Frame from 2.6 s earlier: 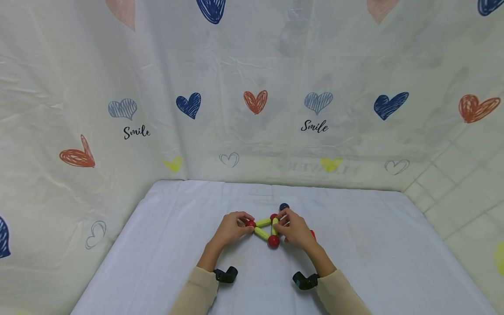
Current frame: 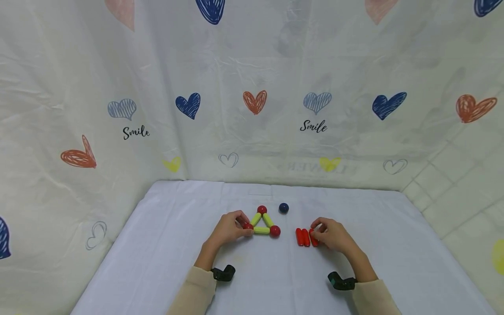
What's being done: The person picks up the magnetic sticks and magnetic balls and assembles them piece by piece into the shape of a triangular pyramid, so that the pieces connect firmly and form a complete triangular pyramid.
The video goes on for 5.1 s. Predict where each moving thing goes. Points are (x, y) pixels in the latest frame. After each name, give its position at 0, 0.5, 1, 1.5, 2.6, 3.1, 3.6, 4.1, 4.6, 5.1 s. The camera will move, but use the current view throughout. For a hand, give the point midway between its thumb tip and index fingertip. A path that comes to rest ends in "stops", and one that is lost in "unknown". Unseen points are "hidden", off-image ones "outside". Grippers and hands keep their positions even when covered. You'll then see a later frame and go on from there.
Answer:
magnetic base of red balls and yellow sticks: (261, 230) (262, 231) (262, 230) (262, 231) (262, 230) (262, 230) (262, 230) (261, 232) (259, 238) (257, 240)
yellow magnetic stick: (268, 220) (268, 220) (268, 220) (268, 220) (268, 221) (268, 221) (268, 221) (268, 221) (270, 229) (271, 234)
red magnetic stick: (313, 238) (314, 237) (315, 230) (302, 222) (278, 221) (277, 222) (278, 222) (276, 225) (272, 238) (268, 244)
right hand: (319, 233) (318, 234) (320, 228) (308, 219) (283, 219) (283, 221) (282, 222) (301, 219) (312, 234) (315, 234)

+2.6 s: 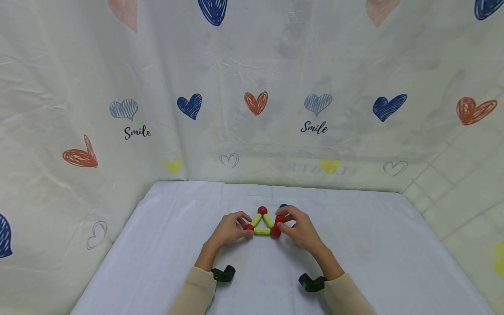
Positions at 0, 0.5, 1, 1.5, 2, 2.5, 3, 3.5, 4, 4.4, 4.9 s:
magnetic base of red balls and yellow sticks: (262, 231) (262, 231) (262, 231) (262, 233) (259, 239) (257, 241) stops
yellow magnetic stick: (269, 221) (268, 221) (268, 221) (269, 222) (271, 230) (271, 235) (270, 235) (271, 240) stops
red magnetic stick: (278, 222) (278, 223) (278, 223) (277, 226) (272, 239) (269, 245) (266, 242) stops
red magnetic stick: (306, 240) (306, 240) (306, 240) (306, 240) (306, 239) (310, 237) (311, 231) (302, 221) (290, 223) (283, 222) (278, 221)
right hand: (283, 220) (283, 222) (283, 223) (301, 220) (312, 235) (315, 235) (316, 231) (308, 219) (296, 221) (289, 221) (283, 220)

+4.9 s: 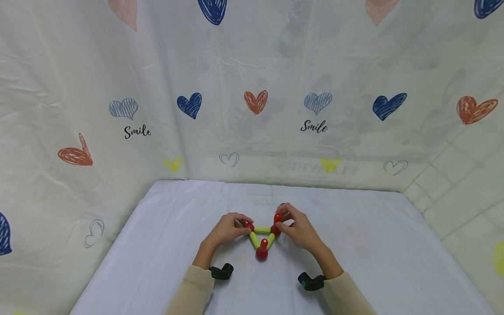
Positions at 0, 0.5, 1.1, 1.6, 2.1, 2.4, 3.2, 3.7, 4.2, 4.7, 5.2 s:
magnetic base of red balls and yellow sticks: (254, 240) (254, 240) (252, 237) (252, 229) (254, 226) (254, 226) (257, 227) (258, 229) (259, 228) (263, 232) (264, 232)
yellow magnetic stick: (271, 240) (271, 240) (268, 241) (263, 241) (261, 239) (261, 239) (258, 240) stops
red magnetic stick: (264, 245) (264, 245) (258, 243) (250, 239) (248, 233) (248, 233) (246, 228) (246, 229) (246, 226) stops
red magnetic stick: (277, 220) (276, 222) (276, 225) (277, 229) (275, 230) (275, 229) (273, 238) (270, 243) (269, 241) (267, 248) (267, 248)
red magnetic stick: (300, 239) (300, 239) (300, 239) (300, 239) (300, 239) (300, 239) (297, 236) (294, 230) (291, 223) (287, 220) (281, 222)
right hand: (283, 219) (282, 222) (282, 225) (282, 235) (289, 229) (300, 225) (301, 236) (297, 228) (295, 221) (291, 219) (286, 220)

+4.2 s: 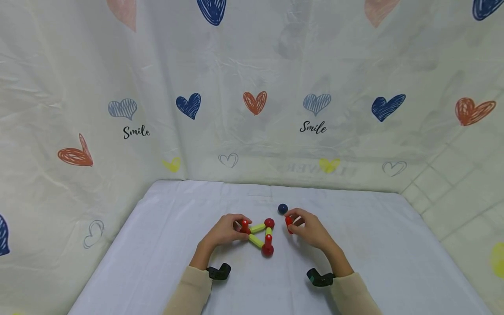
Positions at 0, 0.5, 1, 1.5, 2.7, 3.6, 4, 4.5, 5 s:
red magnetic stick: (289, 224) (285, 221) (280, 222) (277, 222) (277, 226) (274, 228) stops
right hand: (294, 222) (290, 219) (285, 221) (282, 221) (283, 226) (280, 231) stops

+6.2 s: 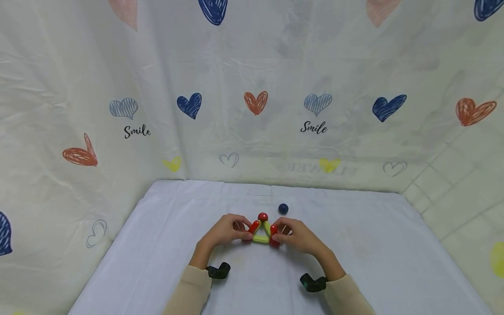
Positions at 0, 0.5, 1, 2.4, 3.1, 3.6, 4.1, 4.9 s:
right hand: (279, 236) (277, 232) (276, 232) (279, 236) (292, 223) (295, 208) (288, 209) (286, 208)

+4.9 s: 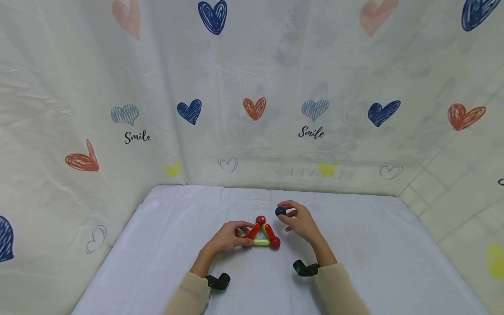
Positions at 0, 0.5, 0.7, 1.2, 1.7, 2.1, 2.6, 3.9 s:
dark blue magnetic ball: (280, 212) (276, 210) (273, 211) (267, 219) (265, 219) (262, 220) stops
right hand: (285, 212) (281, 210) (278, 211) (270, 221) (269, 221) (266, 222) (270, 223) (279, 237)

